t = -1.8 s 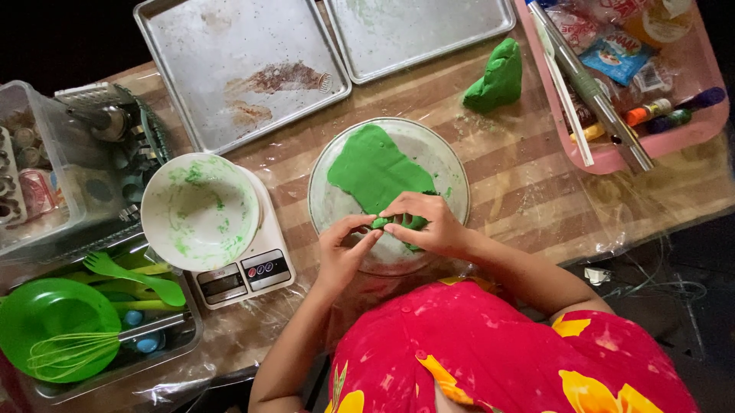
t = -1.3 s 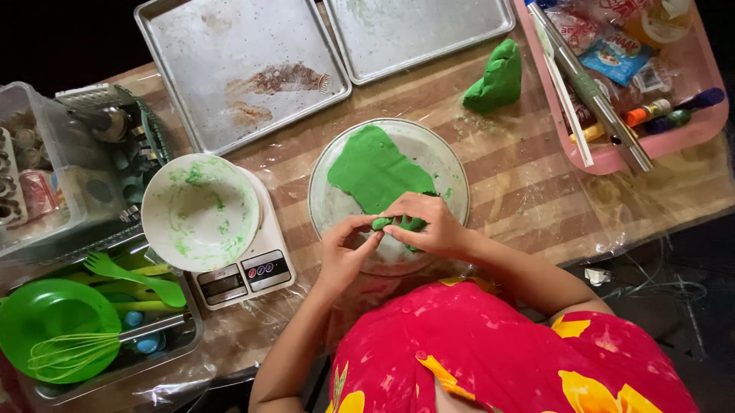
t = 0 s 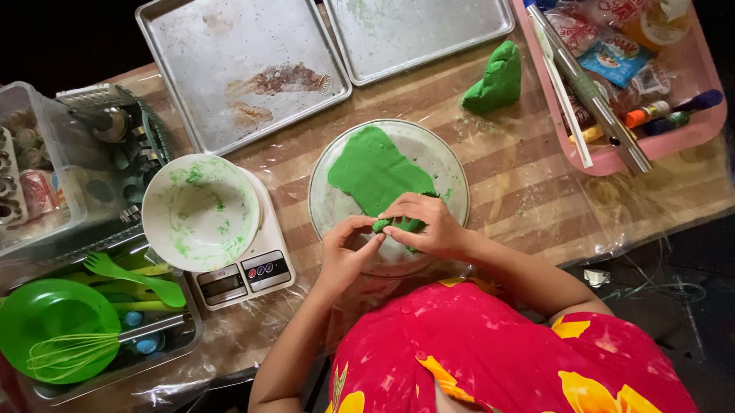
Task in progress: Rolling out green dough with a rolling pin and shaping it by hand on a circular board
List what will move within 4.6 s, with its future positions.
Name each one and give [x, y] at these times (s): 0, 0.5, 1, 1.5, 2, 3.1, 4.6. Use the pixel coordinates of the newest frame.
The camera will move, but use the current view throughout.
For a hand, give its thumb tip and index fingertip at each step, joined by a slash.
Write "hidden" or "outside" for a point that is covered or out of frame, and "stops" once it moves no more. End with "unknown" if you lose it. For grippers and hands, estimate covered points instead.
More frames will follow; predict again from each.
left hand: [383, 236]/[375, 221] [383, 234]/[375, 220] [383, 235]/[374, 215] [378, 233]/[362, 210] [382, 235]/[370, 212] [381, 234]/[375, 222] [380, 233]/[376, 221]

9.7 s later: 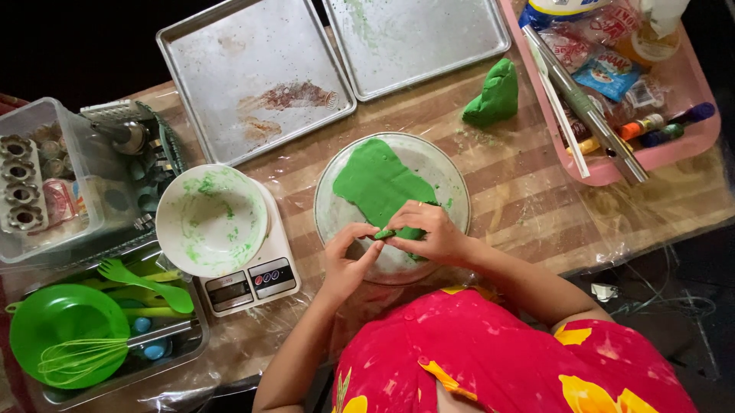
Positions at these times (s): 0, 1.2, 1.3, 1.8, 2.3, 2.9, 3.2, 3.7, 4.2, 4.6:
left hand: [383, 242]/[378, 231] [387, 245]/[380, 231] [387, 245]/[380, 231] [383, 241]/[378, 227] [379, 243]/[377, 213] [379, 239]/[365, 209] [381, 241]/[371, 224] [382, 243]/[372, 220] [381, 241]/[379, 233] [380, 241]/[376, 229]
right hand: [386, 239]/[387, 232] [388, 238]/[388, 231] [389, 236]/[388, 231] [387, 237]/[389, 230] [384, 257]/[383, 233] [384, 233]/[386, 222] [383, 242]/[385, 230] stops

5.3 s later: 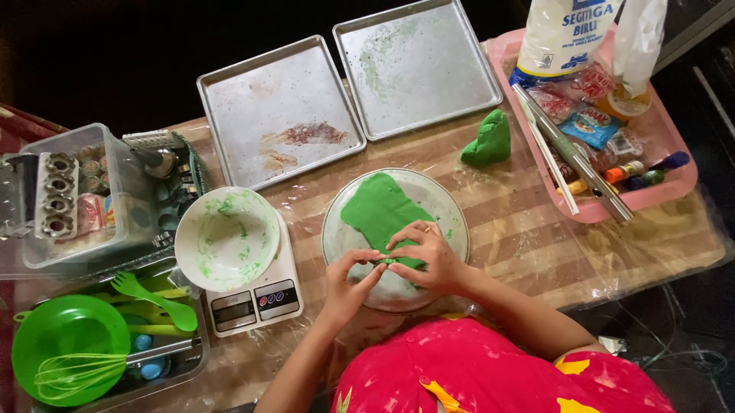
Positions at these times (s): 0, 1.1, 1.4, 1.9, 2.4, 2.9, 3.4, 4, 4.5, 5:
small green dough piece: [386, 262] [388, 259] [388, 258] [388, 262] [380, 181] [374, 121] [376, 124] [381, 119] [381, 125] [381, 125]
left hand: [384, 266]/[379, 256] [385, 267]/[378, 248] [385, 268]/[378, 253] [388, 269]/[382, 257] [380, 264]/[381, 253] [374, 263]/[378, 256] [377, 263]/[380, 259] [380, 265]/[383, 259] [384, 264]/[389, 251] [391, 269]/[395, 257]
right hand: [388, 266]/[391, 261] [389, 265]/[393, 261] [390, 263]/[393, 256] [390, 266]/[390, 257] [392, 182]/[390, 178] [377, 115]/[374, 110] [370, 119]/[373, 108] [373, 122]/[373, 113] [440, 219]/[436, 200] [439, 262]/[439, 242]

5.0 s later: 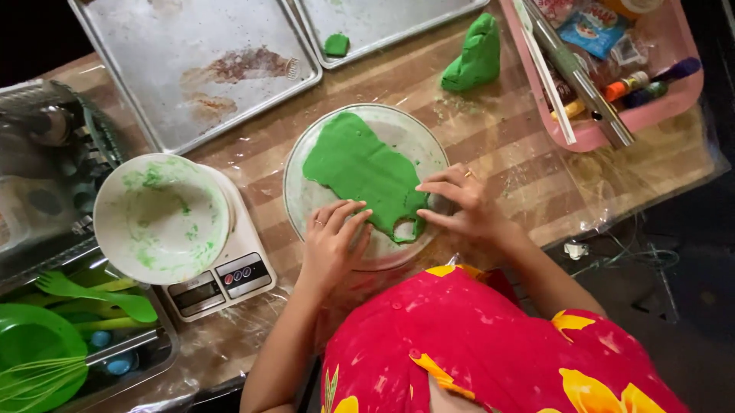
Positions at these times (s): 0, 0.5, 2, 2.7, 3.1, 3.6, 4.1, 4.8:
left hand: [367, 226]/[370, 213] [391, 230]/[401, 213] [386, 226]/[404, 216] [389, 233]/[404, 220] [388, 237]/[403, 220] [387, 241]/[403, 220] [387, 235]/[392, 209] [411, 253]/[386, 191]
right hand: [419, 213]/[418, 190] [417, 217]/[418, 195] [422, 217]/[423, 199] [423, 216]/[422, 203] [419, 217]/[420, 204] [419, 217]/[420, 204] [418, 215]/[417, 189] [408, 218]/[407, 205]

